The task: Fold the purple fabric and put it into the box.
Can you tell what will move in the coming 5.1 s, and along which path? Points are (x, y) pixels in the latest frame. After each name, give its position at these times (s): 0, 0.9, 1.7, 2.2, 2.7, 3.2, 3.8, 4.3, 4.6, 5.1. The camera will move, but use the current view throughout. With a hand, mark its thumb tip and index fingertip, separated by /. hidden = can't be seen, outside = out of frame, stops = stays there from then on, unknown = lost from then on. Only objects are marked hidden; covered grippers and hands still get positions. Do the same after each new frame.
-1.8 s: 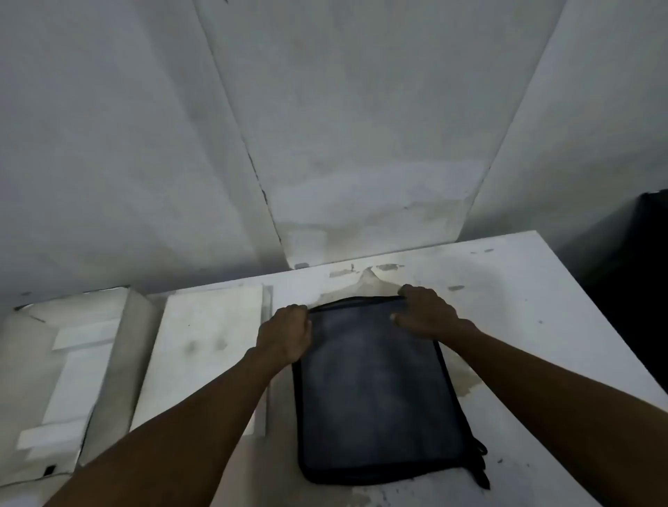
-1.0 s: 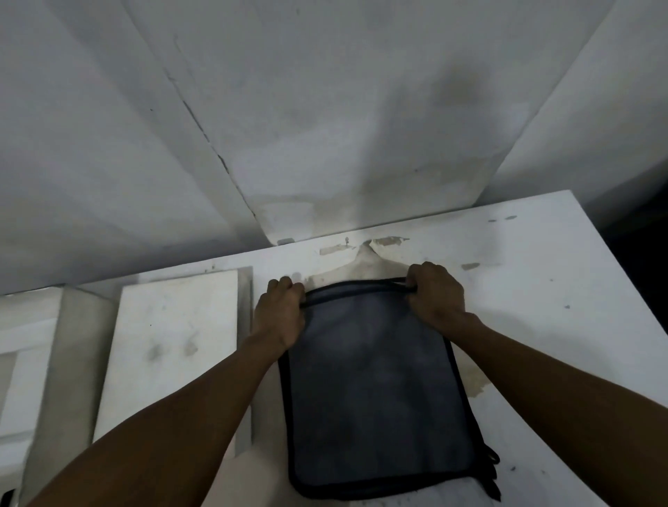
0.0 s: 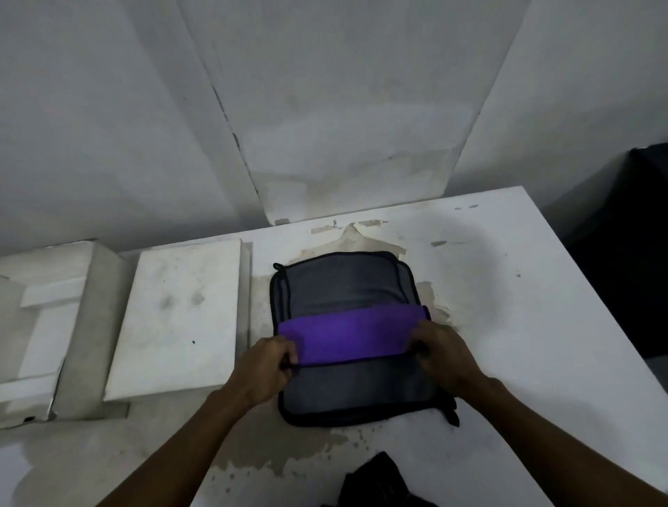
purple and gray cloth: (357, 350) (357, 371) (359, 370) (359, 370) (352, 358) (330, 354) (245, 366) (86, 375) (14, 387) outside
left hand: (285, 373)/(292, 369) (293, 379)/(300, 378) (291, 352)/(289, 347) (309, 359)/(304, 343) (342, 328)/(337, 325) (320, 315)/(329, 305) (239, 326)/(234, 340) (68, 337)/(98, 317) outside/(48, 333) outside
right hand: (423, 356)/(410, 355) (422, 363)/(421, 357) (412, 341)/(423, 334) (410, 354)/(411, 334) (360, 328)/(355, 315) (334, 322)/(320, 310) (257, 334)/(235, 330) (104, 336)/(63, 334) (17, 345)/outside outside

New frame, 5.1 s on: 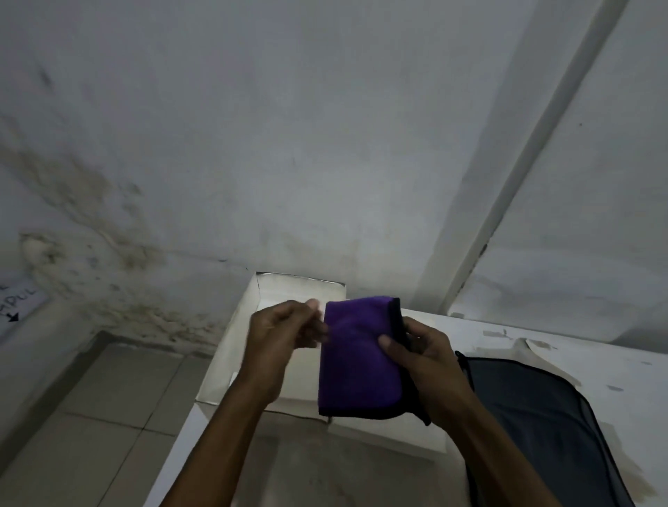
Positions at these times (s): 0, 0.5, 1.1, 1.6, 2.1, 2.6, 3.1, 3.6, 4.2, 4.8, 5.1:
purple and gray cloth: (361, 356) (324, 341) (306, 332) (303, 358) (296, 349) (290, 338) (286, 347) (284, 347) (288, 331) (279, 331) (279, 331)
left hand: (313, 299)/(325, 313) (293, 324)/(300, 305) (256, 324)/(269, 301) (234, 347)/(255, 349) (261, 365)/(267, 322) (279, 328)/(269, 331) (275, 328)/(268, 342) (270, 329)/(264, 332) (280, 319)/(283, 314) (422, 368)/(430, 365) (483, 408)/(493, 406)
right hand: (380, 338)/(373, 321) (343, 326)/(339, 304) (320, 340)/(308, 304) (338, 338)/(321, 337) (307, 325)/(319, 300) (298, 324)/(315, 311) (297, 345)/(313, 336) (296, 339)/(309, 334) (299, 333)/(306, 319) (464, 402)/(458, 393) (544, 438)/(541, 430)

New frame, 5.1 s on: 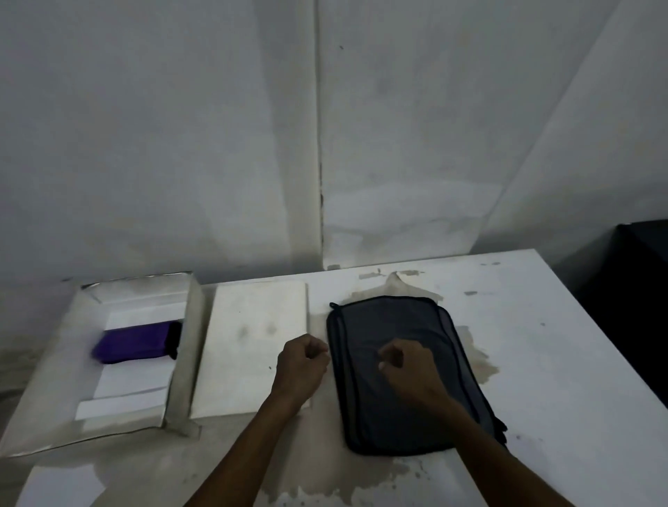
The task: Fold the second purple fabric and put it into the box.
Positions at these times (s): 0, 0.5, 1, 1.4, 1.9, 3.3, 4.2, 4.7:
purple and gray cloth: (405, 371) (405, 371) (398, 378) (401, 379) (407, 388) (409, 413) (408, 402) (405, 383)
left hand: (323, 358)/(329, 354) (351, 346)/(358, 345) (357, 310)/(349, 296) (354, 313)/(354, 307) (367, 345)/(372, 336) (368, 377)/(360, 360) (376, 385)/(369, 382) (372, 348)/(371, 352)
right hand: (383, 365)/(380, 359) (427, 343)/(427, 339) (423, 304)/(422, 293) (425, 300)/(426, 297) (447, 339)/(442, 333) (460, 374)/(446, 354) (459, 384)/(464, 381) (447, 355)/(445, 345)

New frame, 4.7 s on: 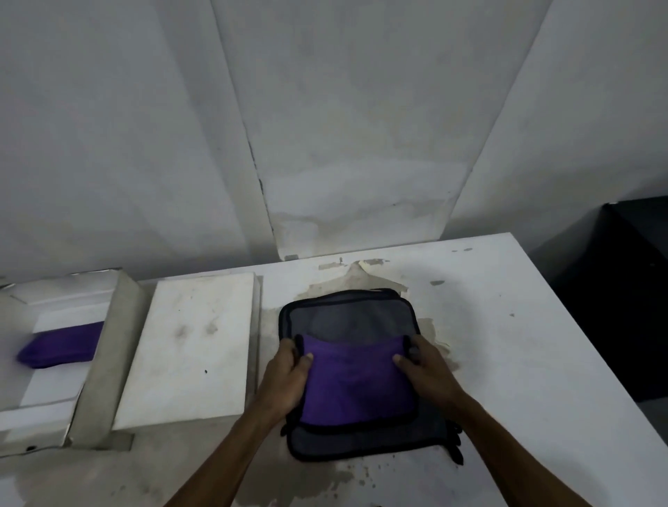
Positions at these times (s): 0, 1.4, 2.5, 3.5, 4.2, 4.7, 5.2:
purple and gray cloth: (356, 382) (194, 342) (110, 354) (35, 350) (44, 358) (86, 384) (112, 380)
left hand: (308, 350)/(307, 354) (63, 354)/(112, 313) outside outside outside outside (34, 402)/(32, 385)
right hand: (394, 355)/(393, 343) (134, 328)/(121, 297) (37, 314)/(43, 287) outside outside (41, 382)/(58, 374) (74, 376)/(83, 368)

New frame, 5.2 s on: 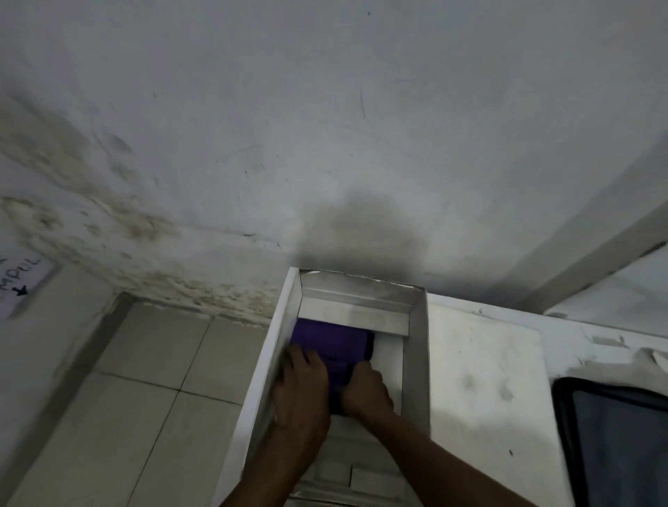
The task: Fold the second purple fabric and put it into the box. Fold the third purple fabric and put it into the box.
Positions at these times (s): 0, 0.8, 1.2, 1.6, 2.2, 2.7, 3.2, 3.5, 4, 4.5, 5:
purple and gray cloth: (334, 382) (331, 381) (311, 378) stops
purple and gray cloth: (624, 450) (624, 450) (624, 450) (624, 450) (624, 450) outside (619, 505) outside outside outside outside
left hand: (314, 406)/(310, 384) (324, 394)/(327, 379) (427, 410)/(439, 393) (604, 502)/(616, 490) outside (620, 433)/(626, 435) (604, 408)/(592, 388) (606, 415)/(601, 401) (640, 492)/outside outside outside
right hand: (343, 388)/(348, 379) (355, 397)/(363, 364) (464, 433)/(466, 395) outside outside outside outside outside outside outside outside

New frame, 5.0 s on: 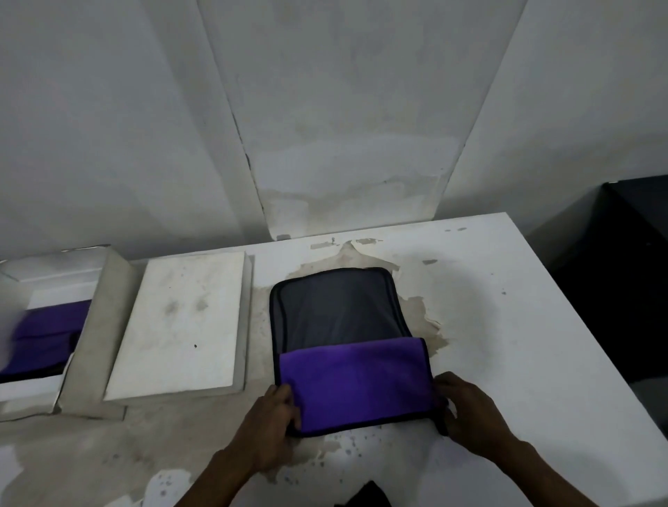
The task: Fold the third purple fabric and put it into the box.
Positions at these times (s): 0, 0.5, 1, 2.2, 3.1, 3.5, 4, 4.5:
purple and gray cloth: (357, 386) (357, 387) (357, 384) (287, 333) (65, 349) outside outside outside
left hand: (292, 435)/(299, 426) (292, 364)/(285, 341) (292, 359)/(287, 359) (268, 298)/(270, 301) outside outside outside outside
right hand: (439, 415)/(435, 413) (414, 350)/(414, 330) (411, 343)/(419, 346) (287, 293)/(279, 297) (71, 312)/(46, 298) outside outside outside

